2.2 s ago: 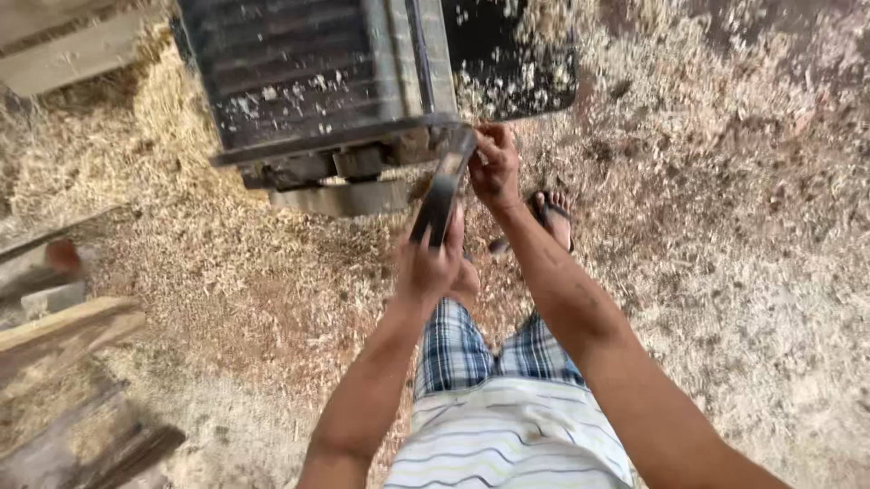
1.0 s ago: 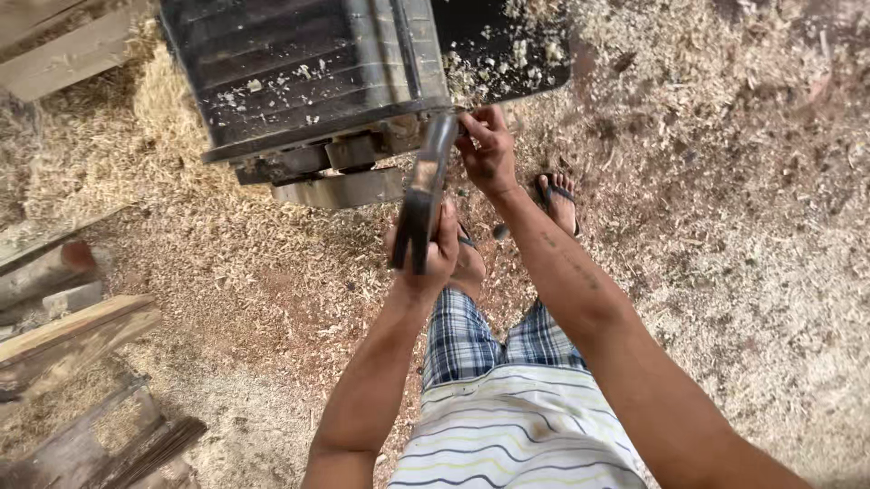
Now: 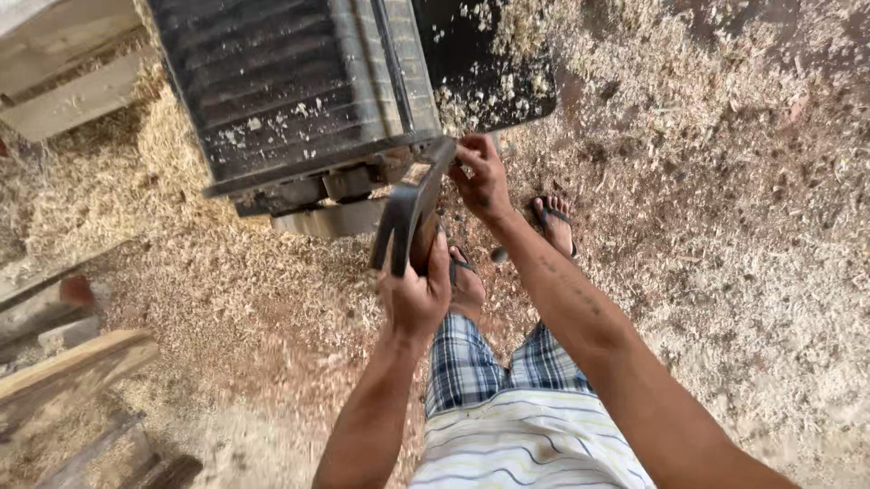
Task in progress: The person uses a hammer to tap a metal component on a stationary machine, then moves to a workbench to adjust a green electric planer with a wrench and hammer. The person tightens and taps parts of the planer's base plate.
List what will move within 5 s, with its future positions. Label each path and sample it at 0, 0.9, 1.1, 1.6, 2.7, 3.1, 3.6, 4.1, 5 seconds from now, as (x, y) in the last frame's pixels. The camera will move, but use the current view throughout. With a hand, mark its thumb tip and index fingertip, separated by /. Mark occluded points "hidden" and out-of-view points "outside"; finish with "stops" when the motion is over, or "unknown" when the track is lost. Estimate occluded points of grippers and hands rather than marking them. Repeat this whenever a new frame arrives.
claw hammer: (413, 204) (421, 201) (430, 209) (410, 229) (431, 203) (419, 202) (418, 221) (411, 213) (408, 233)
left hand: (441, 245)/(432, 233) (440, 231)/(430, 224) (441, 234)/(428, 219) (436, 263)/(432, 250) (441, 237)/(434, 229) (440, 237)/(430, 229) (441, 256)/(437, 246) (440, 235)/(427, 221) (439, 254)/(434, 244)
right hand: (444, 152)/(442, 145) (443, 159)/(436, 148) (448, 161)/(440, 145) (444, 166)/(441, 154) (444, 175)/(444, 163) (442, 172)/(446, 160) (442, 176)/(445, 152) (443, 168)/(447, 155) (446, 167)/(447, 153)

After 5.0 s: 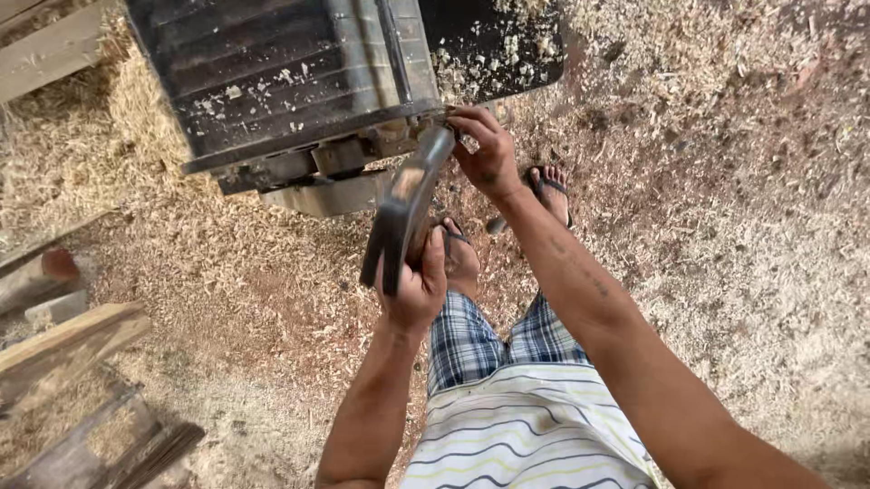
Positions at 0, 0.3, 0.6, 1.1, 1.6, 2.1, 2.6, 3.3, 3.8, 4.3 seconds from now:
claw hammer: (406, 206) (413, 191) (406, 176) (413, 192) (423, 191) (412, 201) (431, 169) (415, 207) (408, 194) (422, 181)
left hand: (440, 228)/(434, 217) (443, 202)/(436, 191) (439, 209)/(434, 198) (441, 229)/(435, 217) (445, 208)/(433, 201) (446, 226)/(441, 218) (443, 196)/(430, 192) (443, 212)/(435, 202) (436, 226)/(430, 213) (454, 204)/(447, 189)
right hand: (445, 134)/(447, 119) (444, 132)/(446, 116) (442, 134)/(448, 122) (445, 134)/(444, 115) (439, 131)/(444, 120) (443, 135)/(447, 121) (441, 118)/(447, 106) (446, 123)/(453, 114) (448, 126)/(448, 100) (445, 121)/(447, 109)

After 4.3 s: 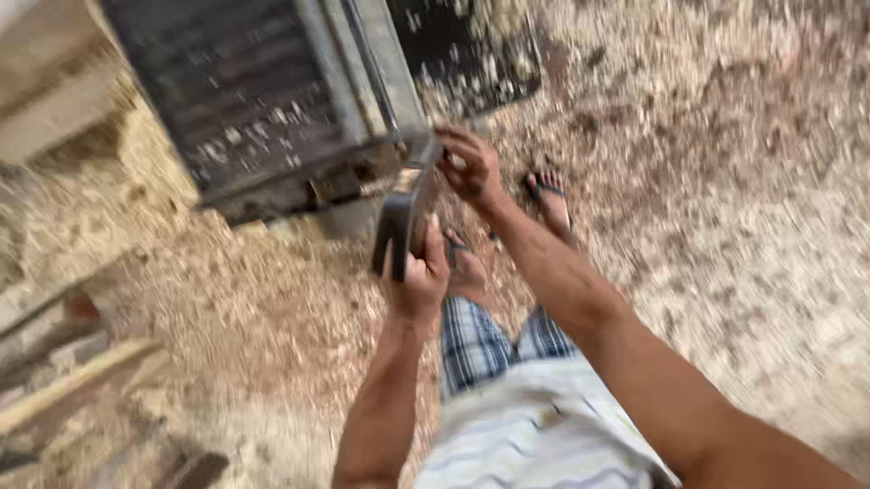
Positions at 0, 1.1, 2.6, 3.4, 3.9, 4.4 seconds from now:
claw hammer: (405, 204) (419, 201) (405, 322) (418, 358) (429, 362) (433, 355)
small metal socket: hidden hidden (462, 176) (611, 311) (850, 245) (637, 165)
left hand: (437, 222)/(430, 208) (435, 223)/(424, 214) (421, 317)/(413, 315) (428, 335)/(429, 328) (435, 340)/(439, 335) (440, 342)/(454, 330)
right hand: (425, 143)/(425, 132) (431, 155)/(430, 142) (454, 199)/(449, 164) (615, 327)/(707, 303) unknown

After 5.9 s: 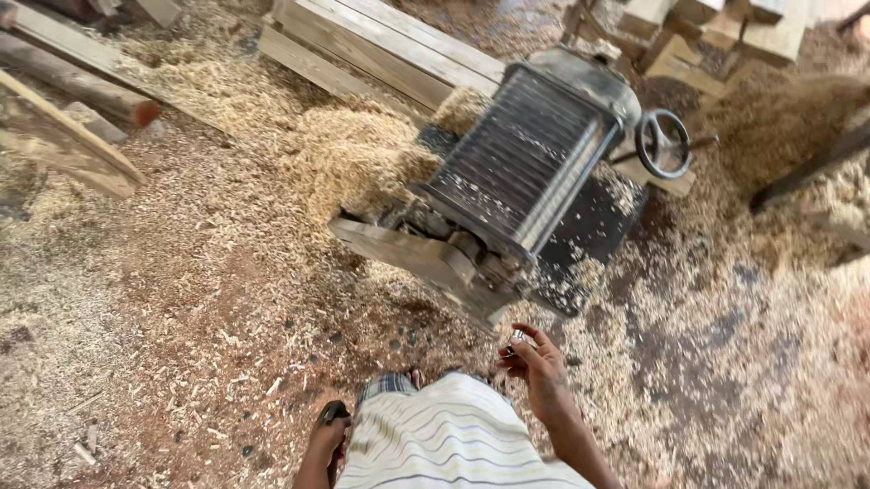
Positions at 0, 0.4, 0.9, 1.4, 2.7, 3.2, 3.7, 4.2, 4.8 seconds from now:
claw hammer: (333, 413) (293, 459) outside outside outside outside outside hidden hidden
small metal socket: (514, 344) (458, 308) (417, 391) hidden hidden hidden hidden hidden hidden
left hand: (356, 410)/(354, 416) (319, 450)/(307, 452) outside outside outside outside outside unknown
right hand: (517, 341)/(514, 328) (455, 311)/(451, 301) (414, 407)/(412, 395) outside/(380, 479) outside outside outside outside unknown

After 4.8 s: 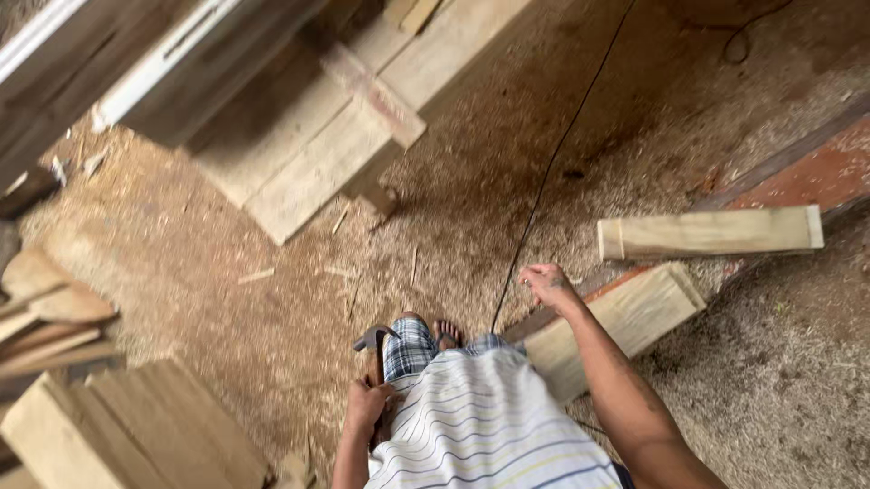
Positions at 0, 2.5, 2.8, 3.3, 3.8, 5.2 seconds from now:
left hand: (392, 387)/(389, 385) outside outside outside outside outside

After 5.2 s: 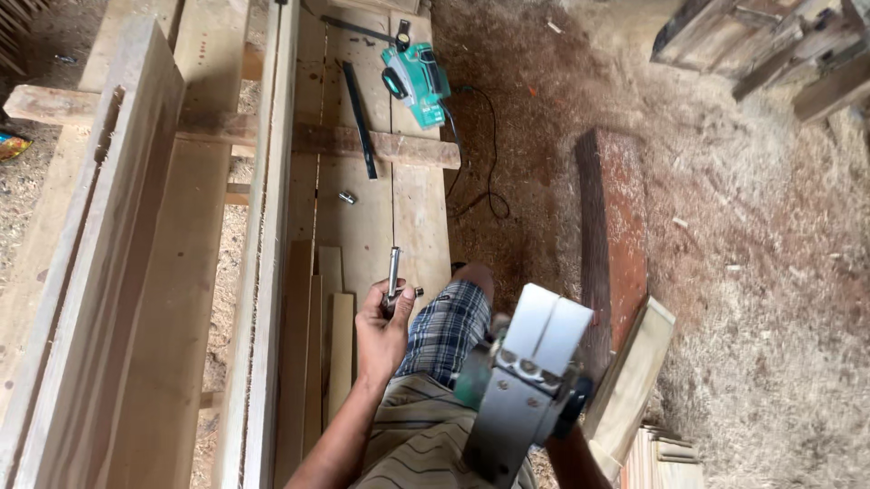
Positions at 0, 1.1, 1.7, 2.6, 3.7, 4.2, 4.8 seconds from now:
chrome T-handle socket wrench: (393, 283) (451, 282) (433, 281) (479, 339) (483, 348) (495, 347) (485, 334)
green electric planer: (523, 384) (482, 386) (474, 381) (470, 381) (467, 387) (474, 392) (476, 392)
left hand: (409, 291)/(406, 288) (470, 309)/(461, 293) (443, 299)/(442, 286) (461, 356)/(480, 336) (462, 357)/(494, 345) (472, 354)/(501, 343) (476, 348)/(513, 338)
right hand: (515, 360)/(515, 337) (524, 368)/(516, 354) (506, 350)/(501, 337) (506, 351)/(506, 337) (512, 373)/(518, 357) (520, 376)/(521, 360) (482, 361)/(497, 342)

